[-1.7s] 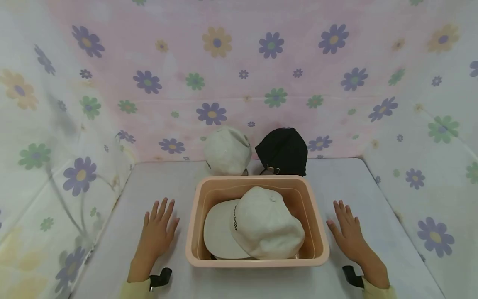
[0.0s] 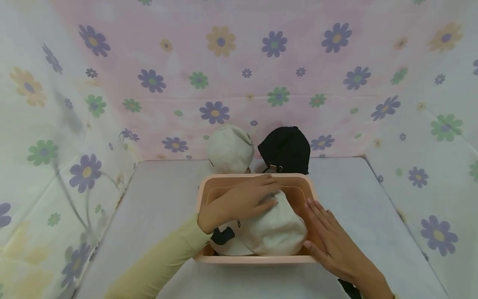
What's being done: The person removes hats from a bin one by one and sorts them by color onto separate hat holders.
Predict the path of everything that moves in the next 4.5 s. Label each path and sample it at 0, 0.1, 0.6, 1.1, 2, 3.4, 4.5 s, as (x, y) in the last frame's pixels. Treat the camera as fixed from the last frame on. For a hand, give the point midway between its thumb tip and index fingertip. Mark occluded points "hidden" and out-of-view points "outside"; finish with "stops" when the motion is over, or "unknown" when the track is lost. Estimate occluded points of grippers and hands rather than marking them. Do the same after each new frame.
white baseball cap: (263, 226) (263, 226) (264, 228) (263, 228) (265, 218) (222, 150) (227, 155)
left hand: (274, 196) (277, 199) (284, 198) (283, 204) (273, 184) (214, 115) (239, 136)

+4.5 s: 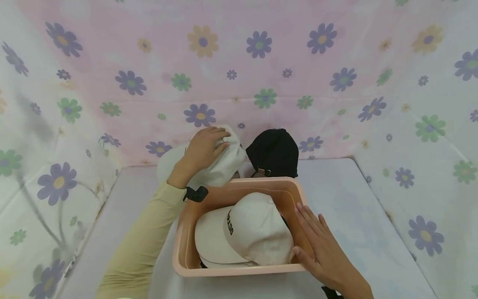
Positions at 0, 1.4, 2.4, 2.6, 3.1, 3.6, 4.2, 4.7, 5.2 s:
left hand: (225, 139) (213, 130) (187, 151) (181, 152) (171, 161) (181, 175) (180, 177) (175, 174) (168, 164)
right hand: (289, 227) (288, 227) (289, 227) (286, 225) (252, 177) (235, 135) (228, 138) (228, 138) (229, 130)

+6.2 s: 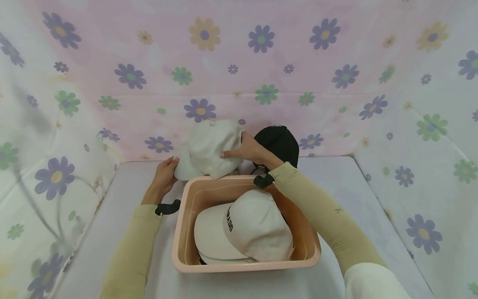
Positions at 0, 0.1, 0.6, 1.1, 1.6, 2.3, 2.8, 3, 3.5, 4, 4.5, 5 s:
left hand: (174, 156) (176, 156) (182, 164) (180, 167) (180, 169) (177, 171) (170, 181) (166, 183) (163, 152) (231, 163) (266, 201) (271, 205)
right hand: (221, 144) (222, 145) (226, 144) (226, 151) (225, 150) (226, 152) (231, 148) (238, 144) (272, 186) (281, 216) (285, 221) (287, 219)

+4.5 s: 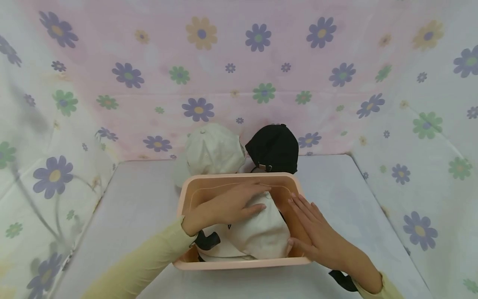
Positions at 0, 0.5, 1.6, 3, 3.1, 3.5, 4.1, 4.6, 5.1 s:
white baseball cap: (249, 228) (249, 230) (249, 229) (250, 224) (250, 222) (249, 210) (234, 185) (207, 146) (213, 145)
left hand: (264, 199) (268, 203) (269, 206) (256, 191) (253, 189) (244, 174) (223, 147) (197, 107) (207, 111)

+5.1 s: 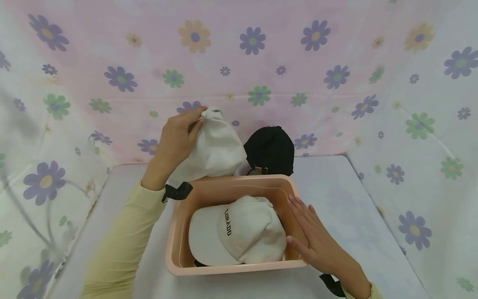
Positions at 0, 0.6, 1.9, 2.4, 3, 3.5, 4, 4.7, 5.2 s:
white baseball cap: (208, 148) (206, 151) (206, 149) (203, 150) (203, 150) (200, 149) stops
left hand: (201, 114) (213, 124) (195, 129) (160, 145) (162, 165) (166, 168) (161, 174) (162, 174) (157, 168)
right hand: (282, 219) (282, 219) (282, 218) (281, 216) (231, 151) (215, 145) (217, 142) (217, 140) (217, 138)

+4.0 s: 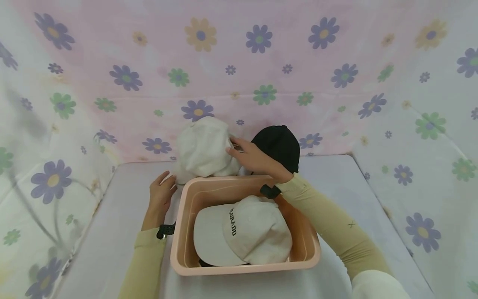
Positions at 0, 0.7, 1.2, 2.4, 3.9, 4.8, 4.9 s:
left hand: (166, 173) (167, 173) (162, 168) (165, 158) (161, 146) stops
right hand: (222, 142) (222, 139) (222, 138) (228, 132) (229, 125) stops

